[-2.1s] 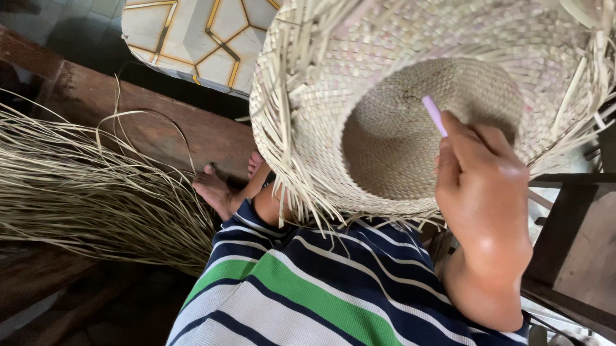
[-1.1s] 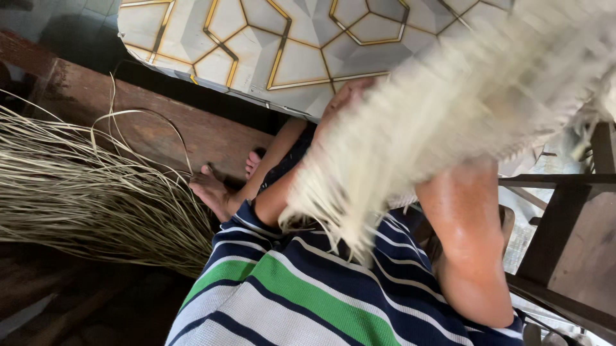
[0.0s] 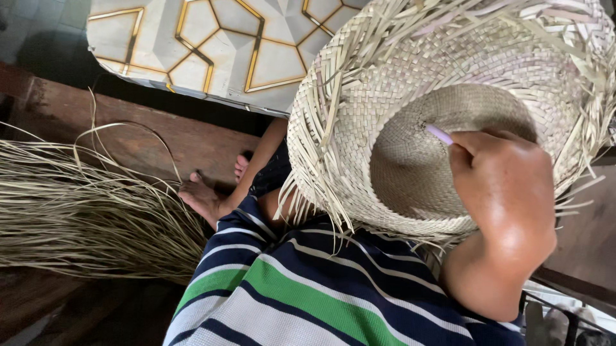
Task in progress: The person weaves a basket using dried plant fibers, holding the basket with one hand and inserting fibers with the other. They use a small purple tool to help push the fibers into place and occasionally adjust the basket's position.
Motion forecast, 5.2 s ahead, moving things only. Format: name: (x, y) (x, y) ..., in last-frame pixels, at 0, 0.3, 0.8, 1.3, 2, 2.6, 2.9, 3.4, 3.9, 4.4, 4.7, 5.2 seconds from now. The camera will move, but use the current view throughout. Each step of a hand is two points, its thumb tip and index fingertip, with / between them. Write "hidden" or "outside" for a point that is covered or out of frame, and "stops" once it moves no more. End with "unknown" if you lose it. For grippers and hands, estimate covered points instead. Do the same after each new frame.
woven straw hat-shaped basket: (448, 125) (448, 123) (423, 113) (398, 87) (442, 102) (466, 101) (469, 108) (469, 114) (465, 119) stops
small purple weaving tool: (441, 136) (429, 135) (438, 122) (589, 136) (562, 135) (582, 186) (530, 209) (535, 226) (519, 212) (447, 184) (420, 185) (435, 171)
left hand: (331, 136)/(343, 115) (320, 147)/(330, 128) (320, 146)/(330, 130) (363, 92)/(374, 72) (349, 72)/(369, 82) (368, 121)/(373, 120) (368, 180)/(372, 173) (386, 133)/(387, 129) (227, 173)/(226, 169) (285, 132)/(244, 107) (382, 131)/(382, 133) (399, 148)/(390, 149)
right hand: (461, 145)/(453, 143) (443, 143)/(429, 137) (453, 129)/(435, 115) (563, 139)/(568, 133) (535, 145)/(543, 123) (560, 181)/(552, 176) (517, 209)/(522, 200) (511, 221)/(534, 202) (507, 217)/(514, 214) (448, 190)/(446, 177) (418, 189)/(413, 176) (425, 157)/(422, 149)

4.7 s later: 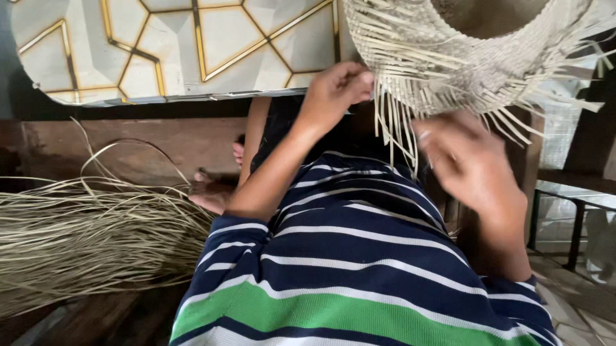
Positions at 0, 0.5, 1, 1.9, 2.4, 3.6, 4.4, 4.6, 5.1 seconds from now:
woven straw hat-shaped basket: (472, 46) (470, 43) (475, 44) (463, 41) (461, 41) (461, 43) (468, 41) (468, 36) (459, 37)
small purple weaving tool: (424, 136) (442, 114) (459, 91) (435, 87) hidden hidden hidden hidden hidden
left hand: (368, 79)/(371, 79) (392, 95)/(382, 99) (396, 96)/(393, 92) (394, 97)/(390, 96) (382, 92)/(379, 93) (378, 88)/(384, 87) (351, 101)/(363, 93) (359, 98)/(359, 93) (360, 89)/(360, 92)
right hand: (424, 141)/(414, 129) (429, 96)/(422, 89) (453, 87)/(428, 91) (421, 90)/(416, 89) (414, 92)/(399, 91) (411, 92)/(394, 92) (391, 79)/(382, 79) stops

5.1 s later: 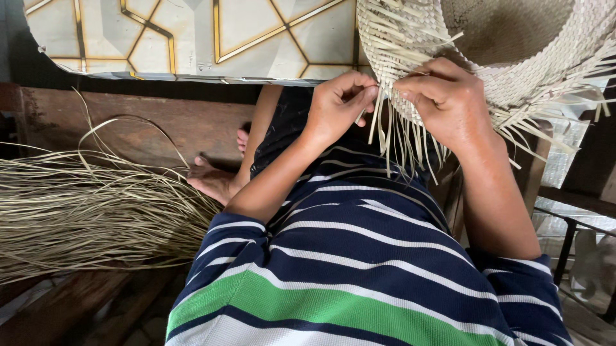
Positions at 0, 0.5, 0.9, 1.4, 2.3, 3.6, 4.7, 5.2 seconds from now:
left hand: (375, 91)/(374, 94) (377, 92)/(376, 91) (385, 100)/(385, 96) (383, 89)/(380, 90) (391, 91)/(381, 91) (404, 103)/(393, 96) (382, 89)/(381, 94) (386, 87)/(385, 83)
right hand: (407, 87)/(397, 82) (407, 91)/(398, 88) (400, 96)/(403, 92) (418, 99)/(401, 93) (513, 95)/(501, 78) (424, 111)/(418, 114) (413, 104)/(404, 101) (402, 101)/(400, 104)

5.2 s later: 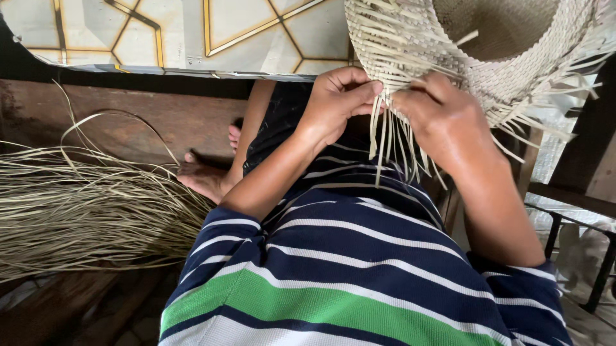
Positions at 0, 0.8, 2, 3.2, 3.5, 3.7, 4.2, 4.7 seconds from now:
woven straw hat-shaped basket: (474, 50) (480, 38) (474, 41) stops
left hand: (381, 83)/(380, 80) (357, 80)/(354, 61) (368, 91)/(362, 72) (369, 91)/(361, 74) (370, 90)/(364, 77) (370, 90)/(364, 80) (379, 96)/(371, 86) (380, 81)/(378, 88)
right hand: (397, 98)/(395, 101) (395, 80)/(389, 70) (389, 86)/(384, 83) (392, 88)/(387, 85) (394, 91)/(388, 88) (393, 94)/(388, 90) (399, 97)/(395, 93) (411, 102)/(399, 102)

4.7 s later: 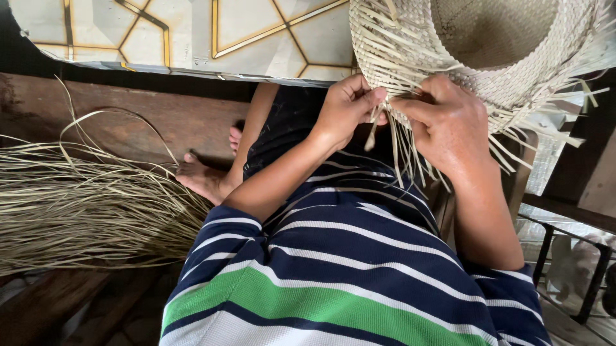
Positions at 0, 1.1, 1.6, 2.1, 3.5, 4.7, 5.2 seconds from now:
left hand: (385, 89)/(382, 96) (386, 97)/(371, 95) (388, 97)/(377, 94) (388, 98)/(379, 93) (378, 87)/(377, 83) (372, 103)/(377, 93) (373, 95)/(369, 84)
right hand: (415, 110)/(402, 110) (453, 96)/(442, 81) (418, 102)/(406, 104) (417, 101)/(405, 103) (411, 101)/(399, 103) (395, 84)/(390, 82) (389, 95)/(389, 87)

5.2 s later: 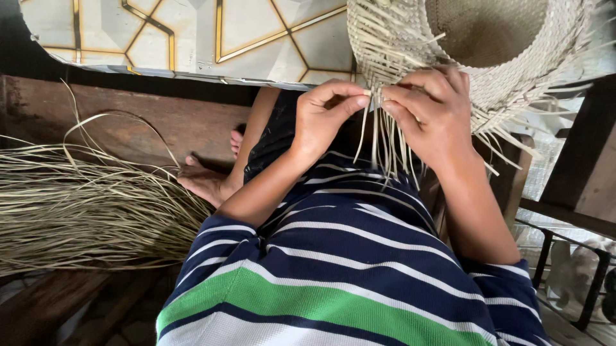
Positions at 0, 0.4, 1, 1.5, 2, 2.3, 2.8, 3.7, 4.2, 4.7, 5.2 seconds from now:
small purple weaving tool: hidden hidden hidden (427, 109) (427, 109) (392, 103) (438, 111) (403, 101) (385, 97) hidden hidden
left hand: (369, 100)/(365, 90) (377, 109)/(377, 101) (366, 109)/(372, 100) (361, 108)/(366, 104) (350, 86)/(349, 86) (362, 92)/(361, 92) (361, 88)/(359, 88) (367, 114)/(365, 105) (368, 100)/(369, 94) (368, 99)/(367, 94) (375, 102)/(373, 93)
right hand: (385, 100)/(384, 92) (384, 100)/(382, 101) (378, 109)/(378, 105) (376, 104)/(371, 107) (517, 50)/(498, 44) (402, 94)/(403, 96) (369, 105)/(374, 109) (400, 98)/(396, 95) (399, 94)/(391, 90) (397, 99)/(391, 99) (393, 100)/(389, 100)

